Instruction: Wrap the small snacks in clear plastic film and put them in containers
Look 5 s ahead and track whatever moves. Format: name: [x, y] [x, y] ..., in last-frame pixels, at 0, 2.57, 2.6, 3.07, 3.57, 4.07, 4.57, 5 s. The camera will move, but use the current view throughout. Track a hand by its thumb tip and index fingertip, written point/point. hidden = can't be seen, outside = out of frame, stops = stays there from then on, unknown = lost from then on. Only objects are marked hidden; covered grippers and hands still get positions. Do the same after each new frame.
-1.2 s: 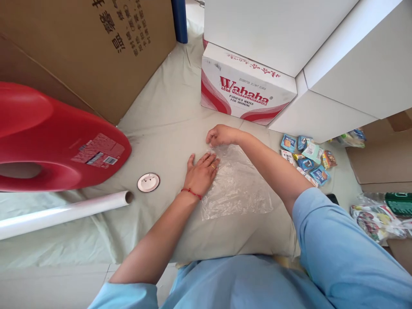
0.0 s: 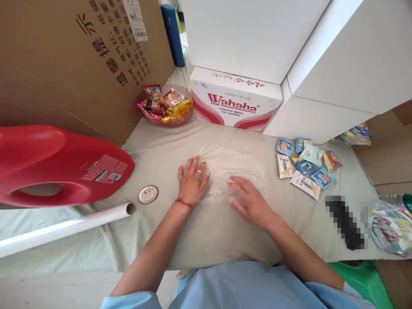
clear plastic film sheet: [229, 174] [251, 199] [251, 199] [263, 198] [264, 198] [260, 213] [251, 203] [271, 209]
translucent pink plastic bowl: [167, 110] [168, 174] [167, 176] [168, 177] [164, 177] stops
left hand: [208, 173]/[208, 164] [168, 220]/[169, 222] [168, 220]/[169, 222] [188, 213]/[189, 207] [266, 212]/[265, 205] [235, 216]/[241, 198] [216, 205]/[221, 194] [251, 220]/[265, 215]
right hand: [232, 200]/[226, 184] [251, 236]/[242, 230] [252, 236]/[242, 230] [250, 236]/[240, 227] [241, 242]/[232, 227] [274, 209]/[264, 202] [274, 210]/[269, 197] [262, 214]/[256, 201]

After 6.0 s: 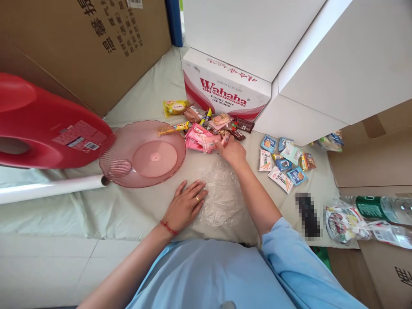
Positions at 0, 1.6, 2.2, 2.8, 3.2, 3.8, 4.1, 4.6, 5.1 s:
translucent pink plastic bowl: [144, 154] [180, 131] [273, 220] [268, 220] [270, 210] [263, 215] [262, 216] [262, 205] [261, 201]
pink wafer packet in clear wrapper: [223, 139] [197, 184] stops
white biscuit-stick packet: [281, 179] [281, 179] [281, 179] [297, 179] [272, 198] [270, 189] stops
white biscuit-stick packet: [265, 160] [265, 160] [265, 160] [265, 160] [265, 160] [265, 162] [264, 161] [269, 205] [262, 207]
left hand: [202, 201]/[209, 194] [185, 181]/[187, 178] [252, 239]/[248, 243] [246, 233]/[244, 240] [251, 228]/[249, 235] [251, 241]/[243, 244] [249, 243]/[243, 243] [251, 230]/[248, 232] [248, 228]/[246, 222]
right hand: [218, 141]/[229, 141] [174, 233]/[165, 226] [314, 205]/[307, 201] [293, 178]/[288, 177] [263, 203]/[261, 196] [268, 159]/[272, 165] [263, 160]/[263, 160] [268, 203]/[262, 202] [262, 195]/[256, 191]

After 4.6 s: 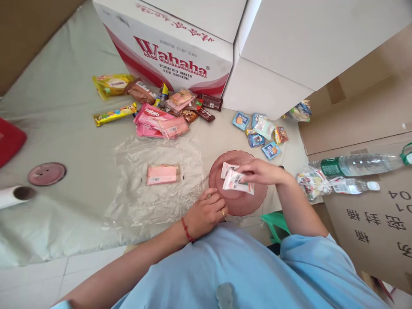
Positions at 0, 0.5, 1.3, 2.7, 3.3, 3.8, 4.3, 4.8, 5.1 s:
blue cracker packet: [241, 121] [241, 121] [235, 120] [225, 172] stops
blue cracker packet: [271, 151] [271, 151] hidden [270, 150] [248, 174] [244, 174] [247, 171] stops
pale green snack packet: [264, 128] [264, 128] [264, 128] [264, 128] [264, 128] [264, 128] [264, 127] [267, 132] [269, 137]
left hand: [228, 209]/[225, 211] [224, 208]/[222, 203] [222, 208]/[223, 202] [201, 198]/[209, 195] [213, 199]/[223, 196] [233, 198]/[238, 192] [235, 194]/[233, 187] stops
right hand: [241, 181]/[236, 180] [236, 174]/[231, 170] [232, 114]/[239, 116] [269, 146]/[274, 151] [255, 173]/[254, 163] [249, 174]/[244, 171] [270, 131]/[275, 123] unknown

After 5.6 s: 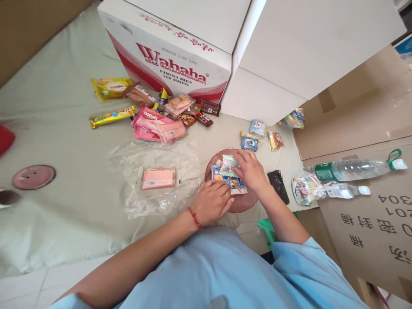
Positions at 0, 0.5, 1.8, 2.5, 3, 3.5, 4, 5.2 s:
clear plastic film sheet: [154, 182] [161, 181] [158, 184] [157, 188] [143, 189] [140, 189] [155, 189] [155, 189]
dark blue and yellow cookie packets: [249, 142] [249, 142] [254, 165] [225, 190] [225, 195] stops
brown and yellow cookie packets: [275, 141] [275, 141] [275, 141] [275, 141] [274, 140] [272, 145] [223, 171] [220, 175]
left hand: [233, 198]/[232, 193] [175, 197]/[170, 179] [160, 208]/[158, 197] [142, 208]/[141, 195] [135, 205]/[134, 189] [134, 205]/[133, 187] [135, 206]/[135, 190] unknown
right hand: [234, 168]/[229, 155] [240, 163]/[235, 155] [248, 172]/[250, 156] [229, 191]/[223, 183] [274, 139]/[285, 135] [270, 148]/[274, 143] [218, 176]/[225, 161] [302, 122]/[292, 122]

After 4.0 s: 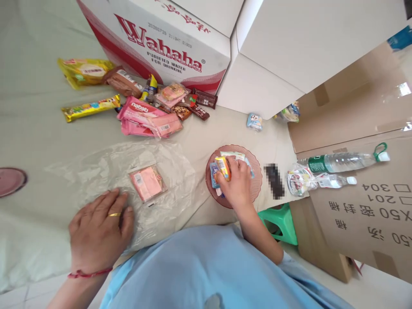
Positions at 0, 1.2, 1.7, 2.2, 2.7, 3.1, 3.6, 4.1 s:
light blue Q snack packet: [255, 122] [255, 122] [255, 122] [254, 122] [259, 125] [239, 165] [232, 162] [259, 117]
right hand: [219, 173]/[225, 157] [297, 116]/[287, 115] [286, 95]/[278, 94] [261, 118]/[261, 126] [260, 126]/[261, 123] [242, 164]/[247, 160] [232, 158]/[239, 160] [244, 182]/[242, 173]

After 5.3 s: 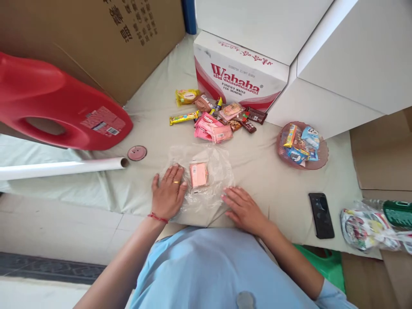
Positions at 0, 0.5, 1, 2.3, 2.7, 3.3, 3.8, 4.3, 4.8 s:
pink wafer packet in clear wrapper: [199, 175] [199, 175] [199, 175] [199, 175] [199, 175] [199, 175] [199, 175] [211, 180] [220, 169]
small yellow and navy snack stick: [217, 106] [217, 106] [217, 106] [217, 106] [217, 106] [228, 85] [209, 174] [206, 180] [226, 164]
left hand: [183, 181]/[184, 166] [178, 185]/[181, 171] [165, 180]/[166, 169] [184, 169]/[188, 156] [183, 169]/[188, 157] [183, 169]/[188, 158] [184, 169]/[188, 158] [184, 168]/[188, 158] [182, 177]/[183, 162]
right hand: [231, 210]/[224, 197] [251, 221]/[242, 211] [226, 169]/[229, 167] [228, 111]/[229, 114] [220, 104]/[225, 106] [229, 94]/[230, 97] [218, 172]/[211, 173] [217, 175]/[206, 175] [229, 176]/[225, 164]

